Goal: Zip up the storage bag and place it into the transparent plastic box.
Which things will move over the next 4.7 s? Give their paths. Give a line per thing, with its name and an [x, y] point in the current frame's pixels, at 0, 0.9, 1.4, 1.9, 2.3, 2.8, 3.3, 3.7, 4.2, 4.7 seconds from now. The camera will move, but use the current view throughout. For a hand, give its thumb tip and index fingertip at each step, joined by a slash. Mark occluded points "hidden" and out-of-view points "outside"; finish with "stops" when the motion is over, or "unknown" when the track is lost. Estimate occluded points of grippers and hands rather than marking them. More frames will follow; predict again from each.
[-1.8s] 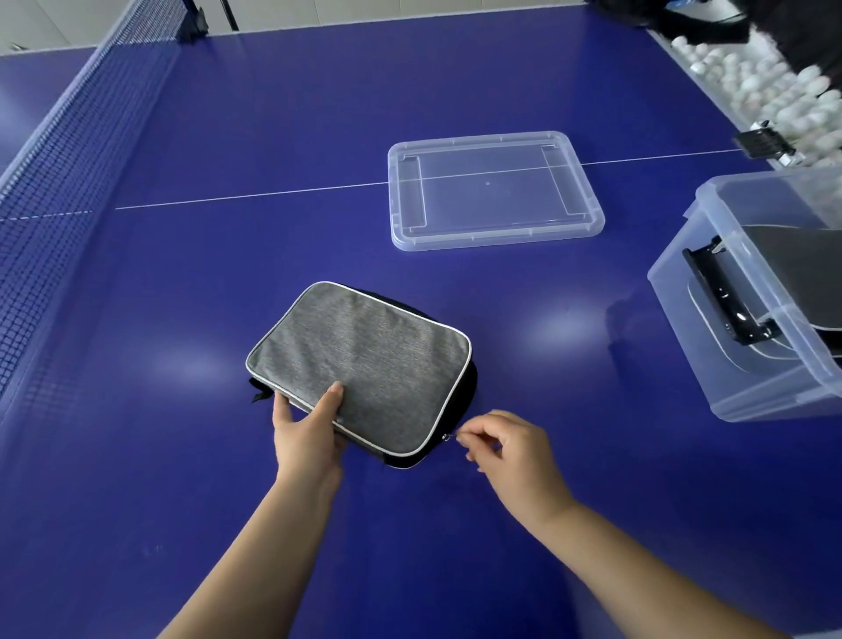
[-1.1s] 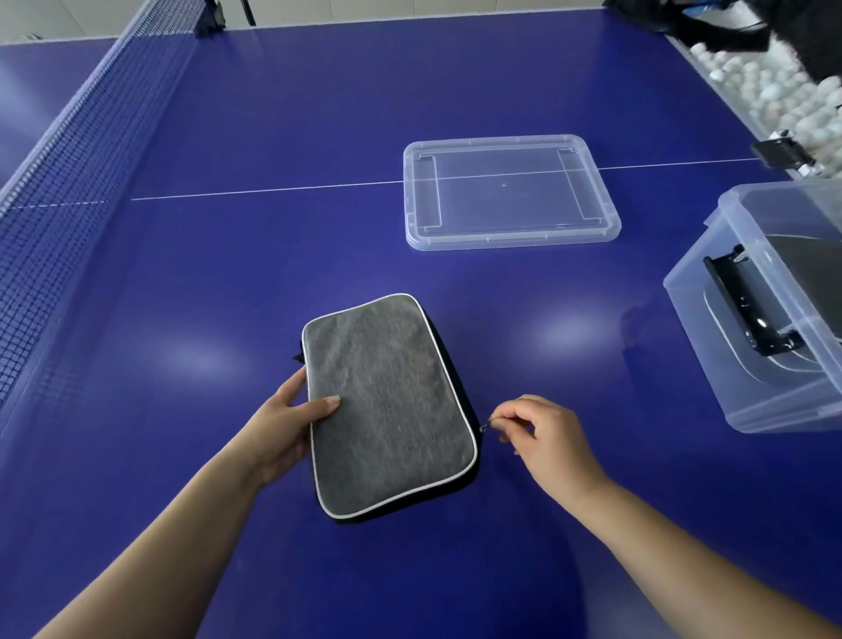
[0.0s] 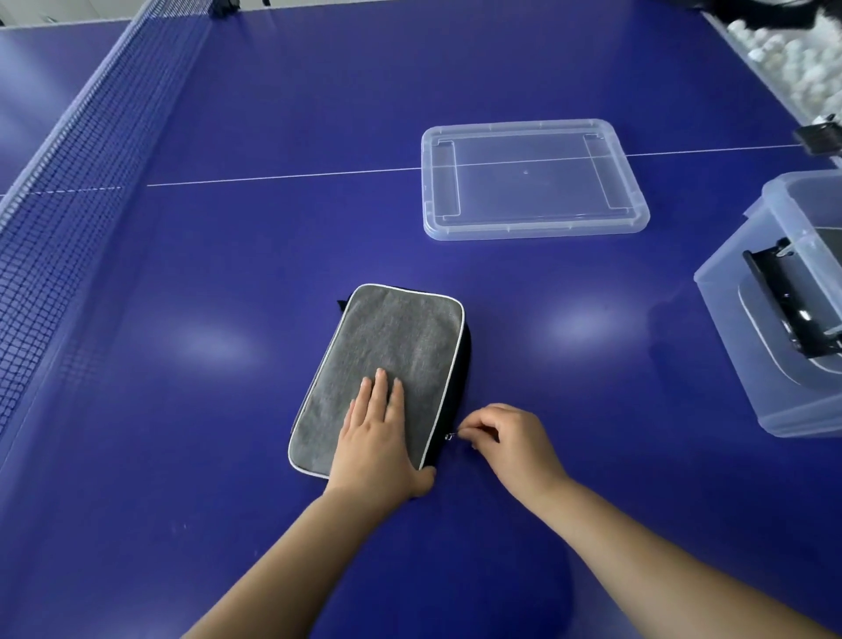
gray zippered bag with white piping: [382, 379] [358, 372] [356, 371] [354, 397] [352, 403] [352, 399] [353, 400] [358, 402] [452, 385] [721, 391]
left hand: [437, 459]/[393, 369] [349, 462]/[349, 366] [429, 322]/[387, 287] [447, 375]/[419, 322] [448, 382]/[423, 327] [390, 352]/[364, 311] [303, 411]/[254, 371] [305, 417]/[258, 367] [386, 408]/[346, 332] [613, 417]/[555, 304]
right hand: [463, 431]/[459, 435] [478, 405]/[475, 409] [471, 408]/[471, 403] [483, 374]/[479, 373] [455, 332]/[453, 331] [450, 370]/[473, 326] [418, 408]/[450, 376] [435, 405]/[461, 358] [537, 406]/[574, 354] outside

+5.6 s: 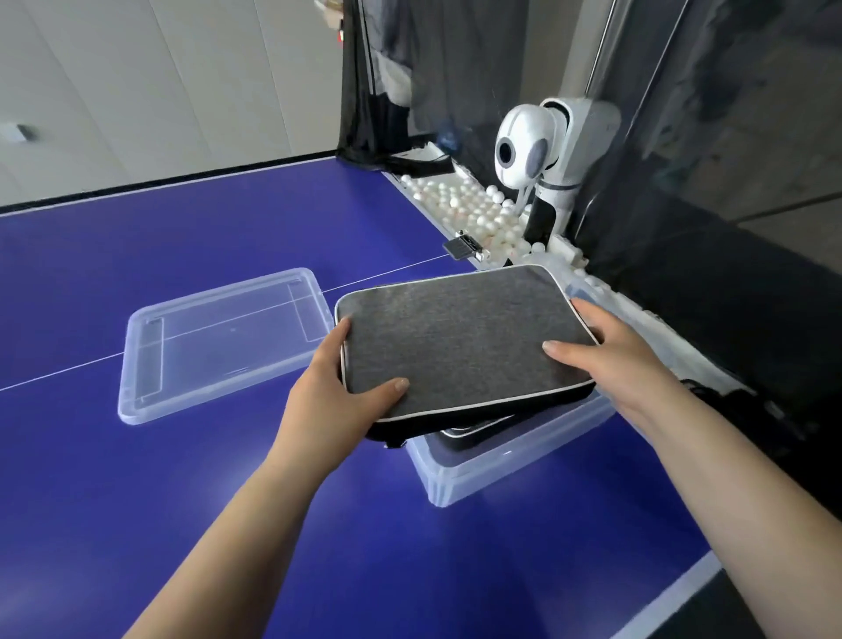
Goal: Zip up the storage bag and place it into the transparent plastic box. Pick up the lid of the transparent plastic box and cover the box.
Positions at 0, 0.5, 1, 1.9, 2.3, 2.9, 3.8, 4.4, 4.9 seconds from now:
gray zippered bag with white piping: [463, 345] [502, 332] [486, 350] [489, 344] stops
transparent plastic lid: [226, 343] [226, 343] [226, 343] [226, 343] [226, 343] [226, 343] [230, 336] [205, 350] [190, 343]
left hand: [404, 384]/[347, 314] [479, 355]/[426, 312] [477, 366]/[425, 325] [460, 350]/[422, 324] [290, 360]/[281, 347] [127, 411]/[110, 396] [141, 403]/[102, 393] [95, 429]/[40, 424] [29, 458]/outside
right hand: [542, 345]/[554, 304] [565, 322]/[565, 287] [544, 349]/[538, 314] [539, 331]/[541, 304] [478, 324]/[478, 298] [298, 343]/[307, 314] [311, 336]/[333, 315] [300, 336]/[327, 314] [328, 330]/[353, 293]

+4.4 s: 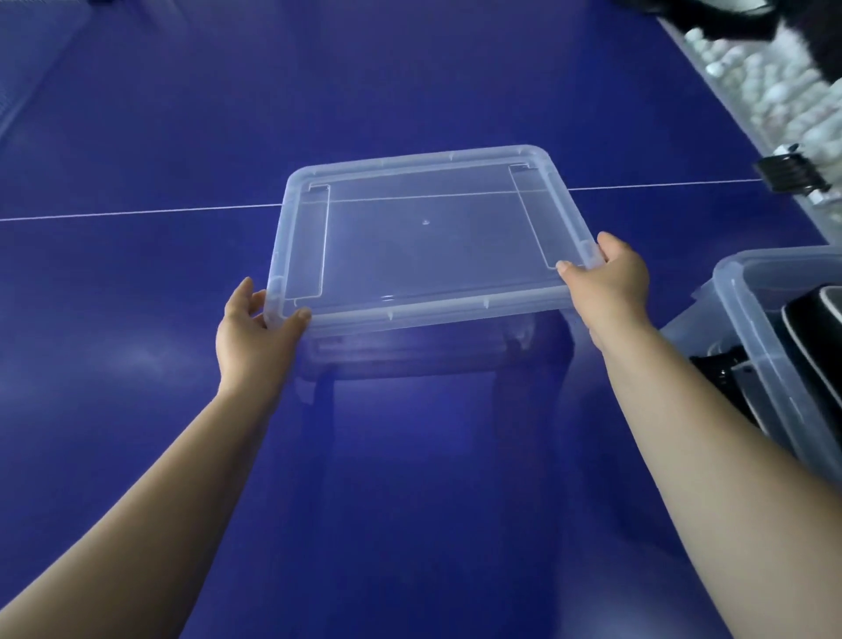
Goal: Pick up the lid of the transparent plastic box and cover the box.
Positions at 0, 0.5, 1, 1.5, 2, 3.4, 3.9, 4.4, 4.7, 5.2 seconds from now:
transparent plastic lid: [429, 237] [491, 244] outside outside outside outside outside stops
left hand: [302, 307]/[244, 278] [273, 369]/[175, 302] [700, 537]/[775, 525] outside outside outside/[724, 407] outside/[813, 458] [837, 442]/[833, 458] outside outside/[819, 442]
right hand: [564, 258]/[604, 234] [746, 295]/[806, 234] outside outside outside outside outside outside outside outside

